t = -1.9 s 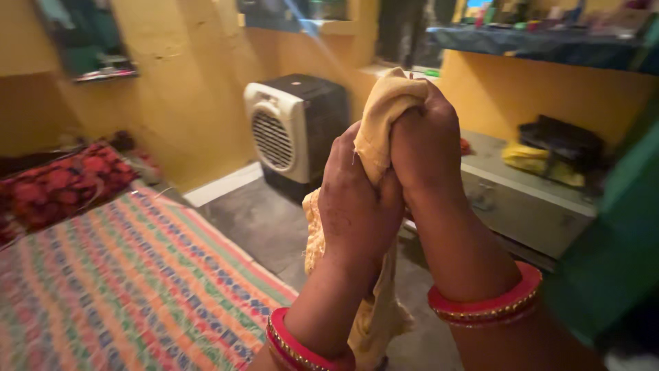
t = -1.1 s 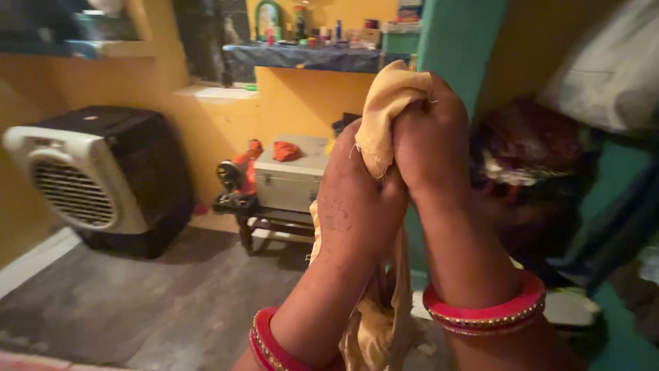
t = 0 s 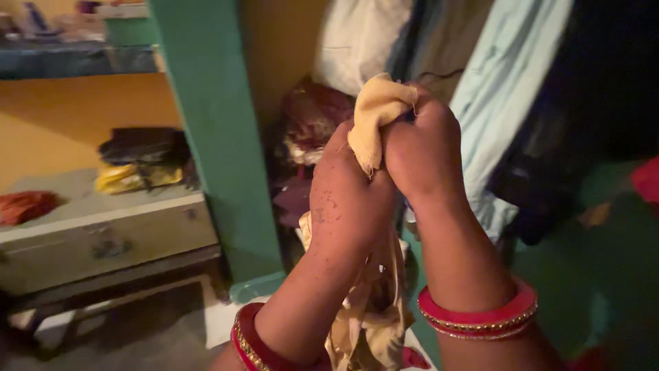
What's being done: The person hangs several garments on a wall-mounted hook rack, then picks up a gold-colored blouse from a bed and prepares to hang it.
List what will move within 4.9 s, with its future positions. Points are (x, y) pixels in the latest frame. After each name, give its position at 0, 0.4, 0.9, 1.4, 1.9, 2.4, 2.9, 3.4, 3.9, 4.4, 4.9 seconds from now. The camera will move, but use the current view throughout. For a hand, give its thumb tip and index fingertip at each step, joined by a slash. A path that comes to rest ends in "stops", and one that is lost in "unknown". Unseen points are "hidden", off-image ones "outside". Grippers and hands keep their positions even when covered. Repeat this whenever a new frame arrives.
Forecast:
gold satin blouse: (377, 278) (463, 249) (505, 196) (582, 156) (633, 100) (604, 87) outside outside outside outside outside
left hand: (380, 162)/(375, 122) (492, 149)/(493, 124) (574, 93)/(578, 70) (642, 16)/outside outside outside outside outside outside outside outside
right hand: (380, 110)/(374, 97) (506, 111)/(502, 104) (602, 102)/(602, 87) outside/(651, 56) outside outside outside outside outside outside outside

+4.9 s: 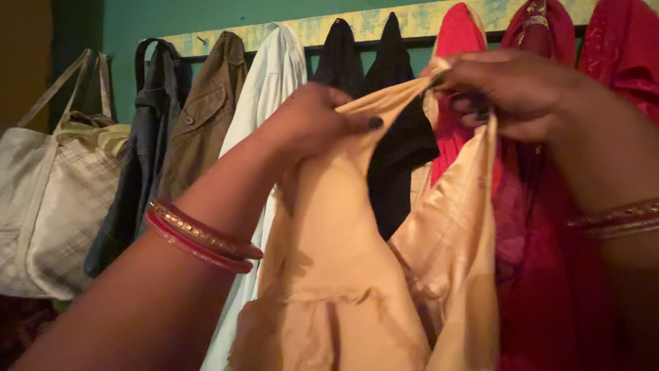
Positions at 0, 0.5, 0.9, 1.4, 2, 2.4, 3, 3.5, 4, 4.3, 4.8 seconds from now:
gold satin blouse: (360, 258) (397, 245) (412, 215) (385, 224) (406, 218) (413, 221) (376, 229) (387, 173) (431, 188) (403, 183) (324, 198)
left hand: (379, 127)/(362, 133) (362, 109)/(381, 127) (342, 49)/(374, 54) (357, 51)/(369, 56) (376, 92)/(375, 113) (410, 145)/(416, 160) (384, 54)/(395, 69) (456, 4)/(471, 25) (492, 5)/(507, 31) (446, 26)/(460, 49) (235, 131)/(221, 139)
right hand: (446, 78)/(438, 85) (446, 67)/(435, 69) (429, 62)/(413, 68) (371, 139)/(410, 106) (413, 67)/(400, 73) (413, 68)/(406, 71) (360, 158)/(342, 170) (363, 141)/(347, 148) (397, 65)/(375, 69) (398, 69)/(373, 74) (366, 92)/(337, 101)

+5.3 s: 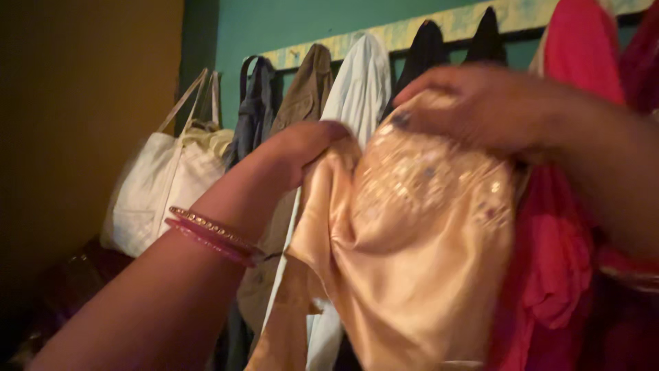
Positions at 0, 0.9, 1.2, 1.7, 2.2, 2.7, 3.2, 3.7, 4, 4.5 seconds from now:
gold satin blouse: (407, 242) (372, 289) outside outside outside outside outside outside outside outside
left hand: (350, 135)/(361, 149) (251, 354)/(254, 368) (195, 315)/(213, 335) outside outside outside (162, 351)/(196, 356) outside outside (203, 336)/(221, 348)
right hand: (409, 116)/(406, 106) (374, 181)/(375, 151) (285, 272)/(287, 236) outside/(194, 338) outside (259, 300)/(262, 306) (222, 366)/(225, 339) (235, 342)/(223, 343) (238, 347)/(232, 343) outside

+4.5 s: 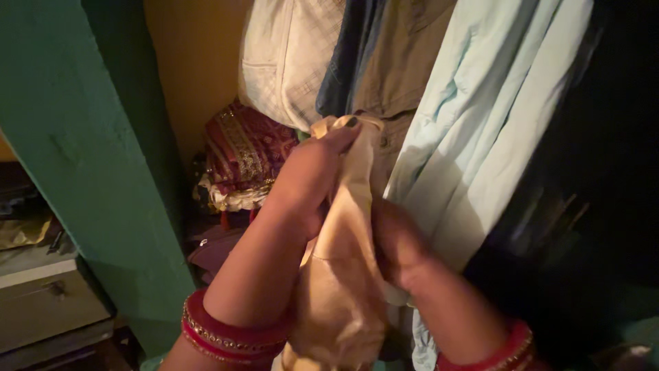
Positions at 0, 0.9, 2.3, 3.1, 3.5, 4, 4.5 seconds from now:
gold satin blouse: (342, 253) (338, 228) (300, 177) (354, 174) (334, 293) (338, 284) (328, 241)
left hand: (350, 131)/(368, 145) (329, 113)/(350, 122) (394, 206)/(384, 201) (385, 210)/(378, 208) (346, 180)/(341, 179) (276, 199)/(282, 211) (238, 213)/(247, 219)
right hand: (354, 195)/(336, 198) (335, 141)/(334, 110) (316, 185)/(309, 165) (323, 196)/(314, 184) (315, 233)/(306, 230) (352, 234)/(337, 215) (436, 119)/(419, 111)

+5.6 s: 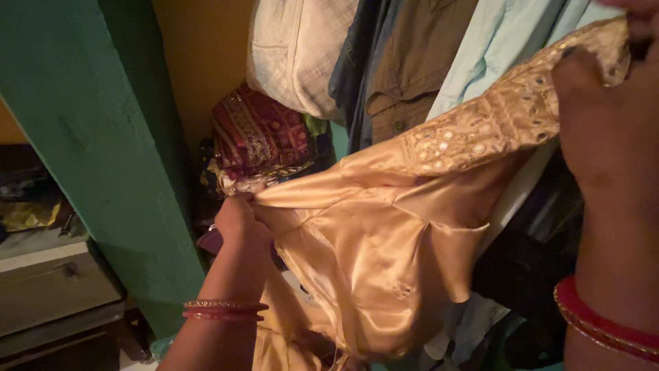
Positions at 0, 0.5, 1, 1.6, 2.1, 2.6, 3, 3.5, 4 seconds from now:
gold satin blouse: (381, 237) (342, 281) (357, 271) (377, 242) (513, 249) (649, 257) outside outside outside
left hand: (245, 190)/(246, 192) (343, 140)/(365, 130) (385, 121)/(416, 103) (449, 159)/(420, 150) outside outside unknown
right hand: (581, 70)/(597, 43) (478, 101)/(457, 85) (401, 141)/(383, 172) (501, 111)/(478, 113) outside outside unknown

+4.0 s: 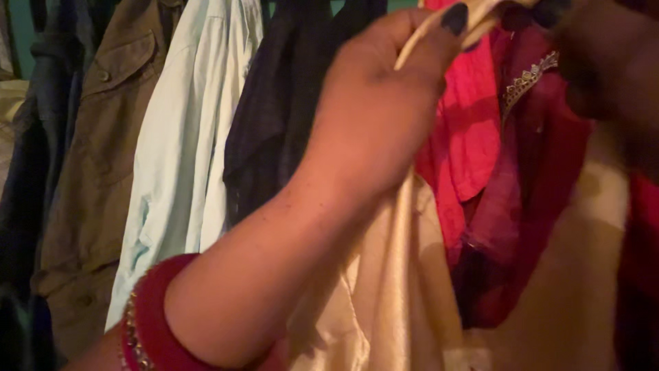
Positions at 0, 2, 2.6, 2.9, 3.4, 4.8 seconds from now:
gold satin blouse: (391, 278) (305, 148) (303, 160) (285, 170) (285, 174) (238, 170)
left hand: (452, 29)/(464, 46) outside (272, 22)/outside (252, 71)/(253, 41) (251, 89)/(263, 81) (241, 93)/(254, 95)
right hand: (561, 14)/(537, 7) outside outside outside (292, 29)/outside (295, 165)/(312, 133)

